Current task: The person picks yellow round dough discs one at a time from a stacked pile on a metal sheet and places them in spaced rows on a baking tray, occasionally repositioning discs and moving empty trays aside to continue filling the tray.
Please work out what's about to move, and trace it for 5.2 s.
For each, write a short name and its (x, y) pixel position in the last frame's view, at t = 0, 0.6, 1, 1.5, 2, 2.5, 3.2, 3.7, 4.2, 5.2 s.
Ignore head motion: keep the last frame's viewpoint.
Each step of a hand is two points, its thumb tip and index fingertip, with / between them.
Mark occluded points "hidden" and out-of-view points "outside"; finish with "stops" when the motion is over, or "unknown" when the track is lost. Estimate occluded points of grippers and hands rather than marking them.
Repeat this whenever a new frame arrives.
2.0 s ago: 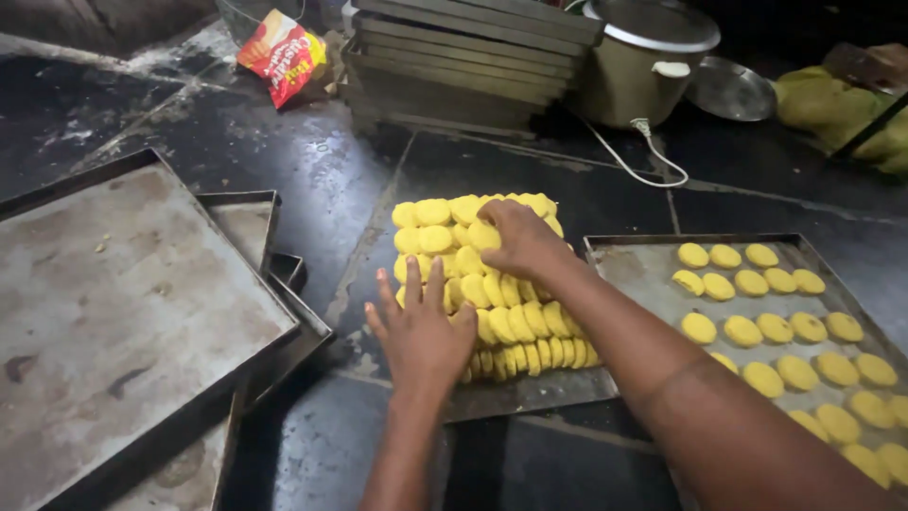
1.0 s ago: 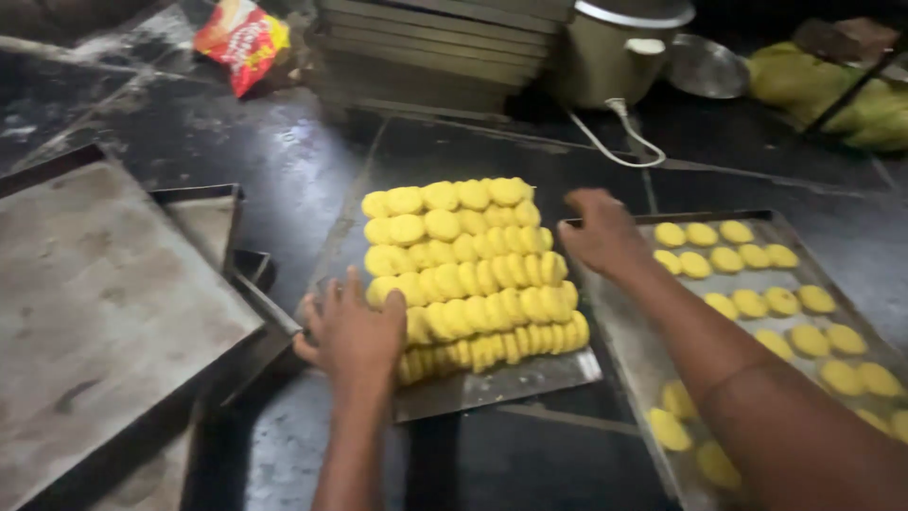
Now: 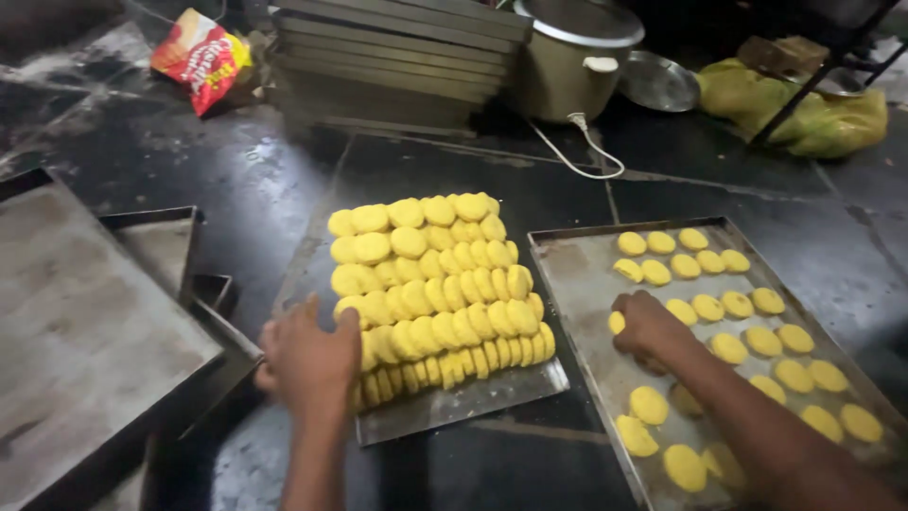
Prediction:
yellow dough disc: (617, 324) (439, 216) (391, 222) stops
yellow dough disc: (680, 312) (680, 312) (680, 312) (680, 312) (680, 312) (654, 322) (446, 237) stops
yellow dough disc: (701, 365) (701, 365) (701, 365) (701, 365) (701, 365) (701, 365) (701, 365) (701, 365) (701, 365) (667, 362)
left hand: (350, 314)/(307, 297) (354, 323)/(316, 303) (352, 317)/(316, 303) (354, 315)/(321, 303) (361, 315)/(334, 303) stops
right hand: (619, 340)/(619, 310) (452, 243)/(437, 197) (403, 242)/(388, 184) (398, 245)/(399, 181) (657, 293)/(661, 270) (656, 338)/(642, 310) (455, 261)/(455, 211) (452, 257)/(460, 204) (650, 337)/(672, 302) (673, 375)/(662, 343)

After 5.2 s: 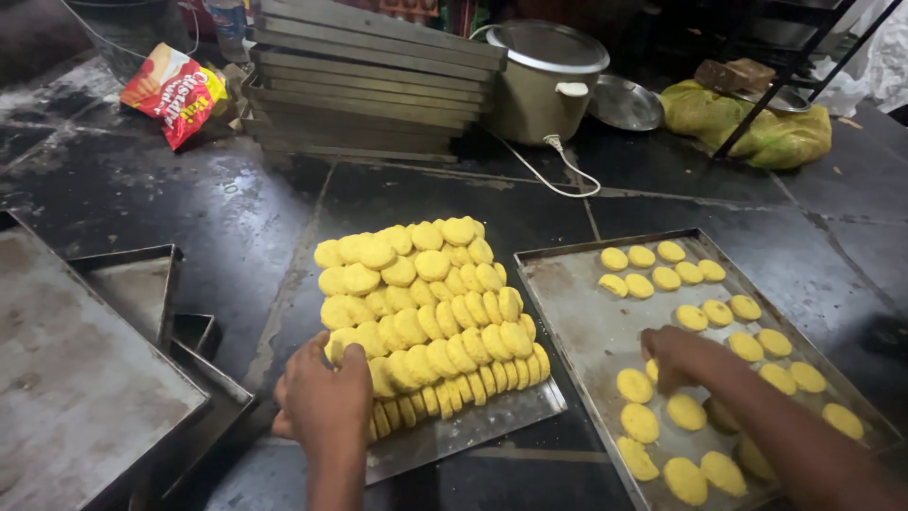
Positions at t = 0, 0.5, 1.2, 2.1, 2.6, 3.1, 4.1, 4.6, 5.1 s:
yellow dough disc: (655, 369) (483, 250) (473, 258) stops
yellow dough disc: (634, 385) (634, 385) (634, 385) (652, 385) (528, 343) (374, 292) (407, 283) stops
yellow dough disc: (685, 412) hidden hidden (679, 410) (677, 413) (674, 414) (651, 360) (554, 325) (456, 290)
left hand: (354, 349)/(322, 336) (350, 345)/(324, 335) (417, 341)/(394, 312) (657, 414)/(655, 406) (619, 349)/(619, 319) (400, 321)/(372, 294) (630, 372)/(654, 319) (615, 368)/(620, 336) (478, 313)/(445, 277)
right hand: (661, 381)/(647, 350) (482, 268)/(494, 226) (527, 287)/(538, 253) (702, 443)/(670, 392) (699, 425)/(654, 392) (694, 441)/(653, 394) (654, 387)/(650, 321) (646, 380)/(652, 299) (656, 379)/(652, 332)

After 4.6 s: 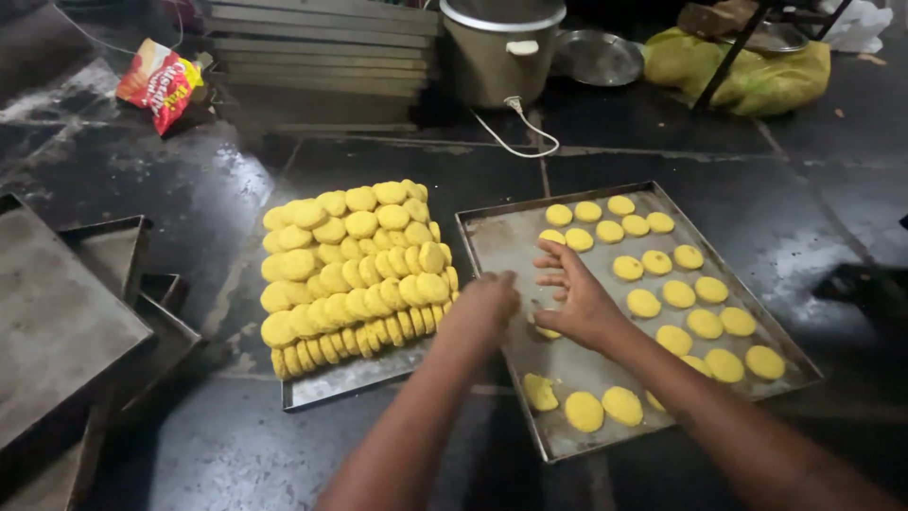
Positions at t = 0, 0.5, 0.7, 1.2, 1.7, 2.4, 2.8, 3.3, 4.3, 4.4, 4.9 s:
yellow dough disc: (548, 328) (548, 328) (548, 328) (548, 328) (548, 328) (548, 328) (548, 328) (476, 296) (357, 242) stops
yellow dough disc: (445, 274) (357, 246) (335, 247) (337, 254) (339, 252) (338, 250) (323, 259) stops
left hand: (505, 311)/(511, 282) (375, 265)/(342, 234) (353, 263)/(312, 239) (349, 267)/(310, 251) (345, 266)/(314, 247) (342, 262)/(312, 237) (528, 324)/(520, 290) (555, 331)/(553, 320) (370, 255)/(343, 226) (369, 259)/(342, 231) (381, 253)/(347, 230)
right hand: (529, 321)/(542, 245) (566, 325)/(567, 281) (584, 340)/(574, 319) (579, 364)/(575, 320) (575, 368)/(577, 318) (574, 368)/(575, 319) (589, 359)/(569, 318) (585, 369)/(570, 323) (598, 367)/(573, 316) stops

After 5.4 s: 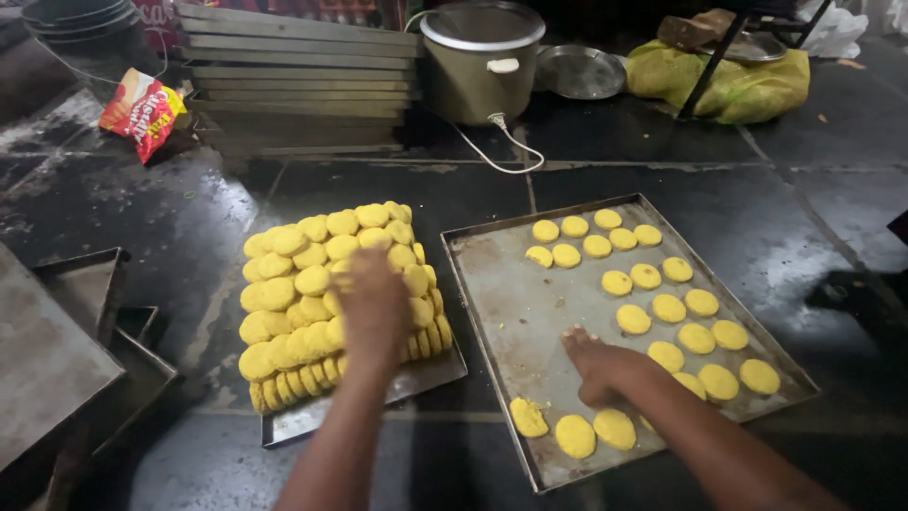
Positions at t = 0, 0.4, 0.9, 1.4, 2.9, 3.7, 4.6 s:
yellow dough disc: (575, 436) (575, 436) (575, 436) (565, 445) (345, 279) stops
yellow dough disc: (616, 282) (616, 282) (616, 282) (616, 282) (616, 282) (564, 318) (319, 235)
left hand: (402, 289)/(380, 261) (568, 473)/(583, 411) (540, 471)/(536, 407) (415, 403)/(401, 374) (357, 345)/(353, 328) (374, 348)/(376, 335) (329, 341)/(335, 323)
right hand: (595, 390)/(565, 333) (592, 392)/(561, 331) (574, 385)/(551, 341) (583, 464)/(550, 408) (465, 289)/(471, 242) (570, 334)/(572, 307) (323, 253)/(323, 204)

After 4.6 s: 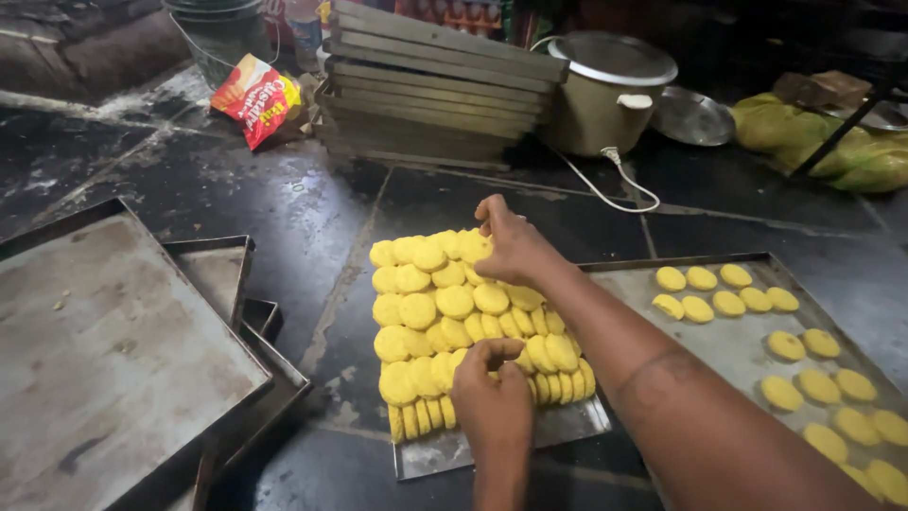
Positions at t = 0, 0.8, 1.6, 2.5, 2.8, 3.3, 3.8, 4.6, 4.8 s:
yellow dough disc: (697, 308) (697, 308) (699, 326) (500, 248) (498, 248) stops
yellow dough disc: (671, 278) (671, 278) (671, 278) (671, 278) (671, 278) (671, 278) (674, 269) (671, 363) (647, 391)
yellow dough disc: (701, 278) (701, 278) (701, 278) (701, 278) (701, 278) (701, 278) (697, 302) (690, 345) (666, 367)
yellow dough disc: (728, 304) (728, 304) (728, 304) (728, 304) (728, 304) hidden hidden hidden (712, 390)
left hand: (506, 367)/(511, 348) (502, 366)/(507, 351) (507, 368)/(514, 351) (506, 368)/(514, 348) (505, 369)/(512, 349) (513, 364)/(520, 347) (520, 362)/(526, 343) (574, 375)/(580, 360) (607, 409)/(613, 393)
right hand: (478, 267)/(484, 216) (578, 275)/(576, 241) (692, 342)/(702, 314) (506, 264)/(505, 214) (507, 266)/(506, 219) (649, 297)/(663, 268) (664, 272)/(672, 257) (665, 375)/(669, 346) (643, 409)/(644, 370)

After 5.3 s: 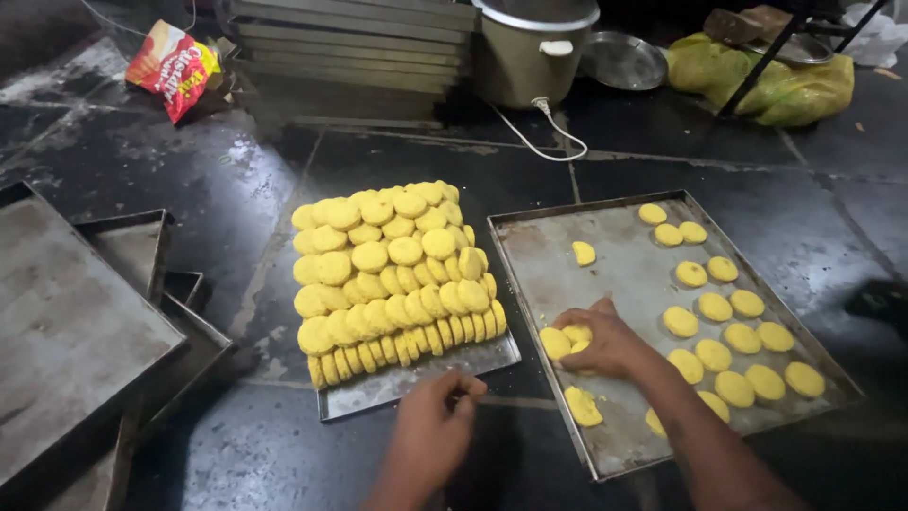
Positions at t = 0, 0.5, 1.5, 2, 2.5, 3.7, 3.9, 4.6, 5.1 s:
yellow dough disc: (555, 342) (554, 344) (324, 259) (330, 235) (319, 237) (317, 236) (316, 236) (315, 234) hidden
yellow dough disc: (576, 336) (579, 334) (450, 298) (443, 316) (395, 235) (381, 238) stops
yellow dough disc: (600, 342) (584, 373) (440, 352) (434, 355) hidden (405, 215) (400, 215) (386, 222) (402, 233)
left hand: (467, 401)/(474, 390) (468, 400)/(487, 393) (337, 272)/(320, 263) (339, 248)/(323, 244) (351, 264)/(302, 227) (350, 262)/(307, 227) (349, 262)/(311, 229) (345, 262)/(313, 229) (395, 275)/(348, 220)
right hand: (564, 368)/(558, 326) (568, 369)/(559, 327) (436, 339)/(442, 298) (431, 339)/(432, 311) (390, 258)/(399, 201) (443, 210)/(436, 212) (415, 235)/(423, 203) (414, 243)/(436, 197) (682, 344)/(694, 309)

